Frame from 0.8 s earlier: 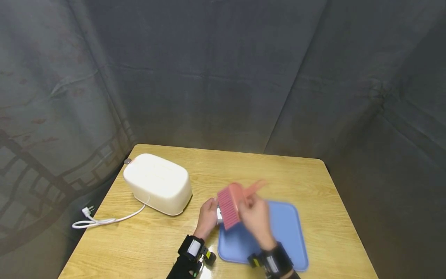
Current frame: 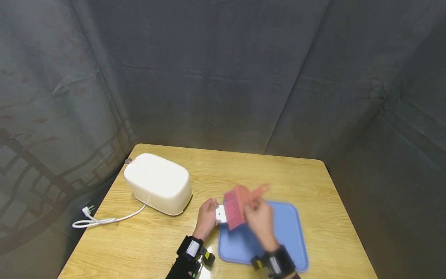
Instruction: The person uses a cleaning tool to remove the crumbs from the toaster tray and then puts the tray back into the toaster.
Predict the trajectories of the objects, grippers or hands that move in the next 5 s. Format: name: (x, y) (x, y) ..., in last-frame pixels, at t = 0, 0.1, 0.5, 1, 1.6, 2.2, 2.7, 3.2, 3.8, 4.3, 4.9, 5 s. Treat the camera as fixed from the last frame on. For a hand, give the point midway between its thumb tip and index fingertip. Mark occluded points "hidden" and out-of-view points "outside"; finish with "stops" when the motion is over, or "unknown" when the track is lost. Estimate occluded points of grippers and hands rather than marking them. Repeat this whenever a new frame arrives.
pink hand brush: (240, 203) (242, 203) (248, 202) (257, 204) (266, 204) (270, 205) (272, 203) (248, 202) (235, 204) (245, 203) (259, 203) (261, 203)
metal toaster crumb tray: (222, 214) (222, 214) (225, 213) (230, 213) (234, 212) (235, 212) (235, 212) (225, 213) (219, 215) (224, 213) (232, 212) (232, 211)
right hand: (251, 203) (253, 203) (259, 204) (269, 205) (277, 207) (282, 207) (284, 206) (259, 203) (244, 205) (254, 204) (269, 203) (271, 203)

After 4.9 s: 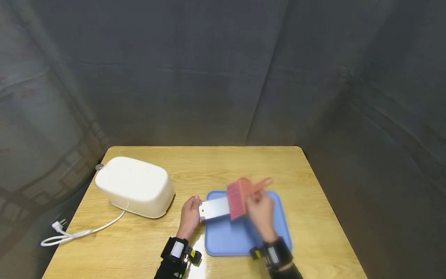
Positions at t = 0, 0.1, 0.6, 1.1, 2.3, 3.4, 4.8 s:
pink hand brush: (242, 196) (245, 195) (251, 194) (254, 194) (238, 187) (218, 200) (230, 197)
metal toaster crumb tray: (217, 208) (217, 207) (219, 207) (221, 206) (220, 207) (208, 214) (213, 209)
right hand: (253, 195) (255, 195) (260, 196) (264, 196) (251, 189) (227, 199) (236, 190)

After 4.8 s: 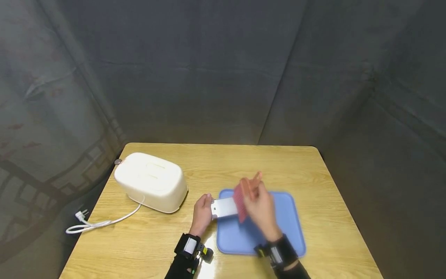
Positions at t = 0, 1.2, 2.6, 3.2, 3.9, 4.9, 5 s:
pink hand brush: (242, 195) (251, 200) (253, 202) (253, 203) (257, 203) (241, 198) (238, 199)
right hand: (249, 189) (255, 189) (260, 192) (262, 193) (266, 193) (248, 189) (244, 190)

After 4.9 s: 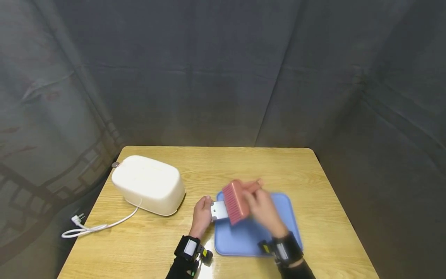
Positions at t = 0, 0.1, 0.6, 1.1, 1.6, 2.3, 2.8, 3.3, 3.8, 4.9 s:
pink hand brush: (238, 199) (235, 200) (227, 202) (230, 202) (238, 201) (245, 199) (251, 198) stops
right hand: (244, 190) (240, 191) (232, 191) (236, 192) (242, 191) (252, 189) (257, 187) (263, 187) (263, 186) (262, 191)

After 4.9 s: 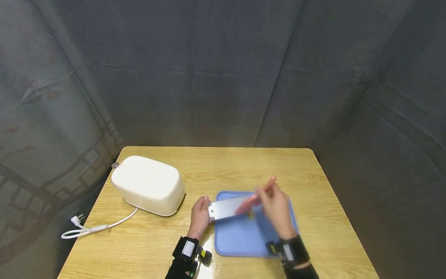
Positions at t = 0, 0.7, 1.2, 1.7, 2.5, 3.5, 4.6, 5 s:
pink hand brush: (253, 201) (254, 201) (255, 199) (248, 196) (228, 203) (235, 203) (251, 200) (255, 200)
metal toaster crumb tray: (228, 208) (226, 208) (227, 208) (225, 209) (215, 213) (218, 211) (227, 209) (229, 209)
right hand: (263, 192) (265, 191) (266, 190) (255, 187) (230, 193) (240, 192) (259, 189) (262, 188)

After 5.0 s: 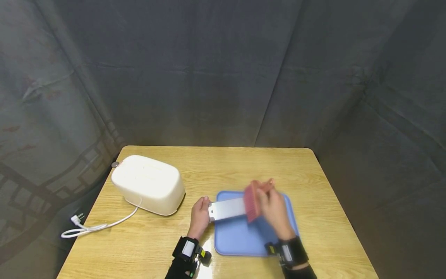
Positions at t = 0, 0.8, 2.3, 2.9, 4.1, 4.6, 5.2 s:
pink hand brush: (254, 199) (255, 203) (254, 202) (254, 202) (232, 201) (228, 204) (235, 203)
metal toaster crumb tray: (229, 208) (229, 209) (228, 208) (227, 208) (218, 211) stops
right hand: (262, 187) (262, 187) (265, 192) (266, 192) (238, 193) (233, 194) (242, 193)

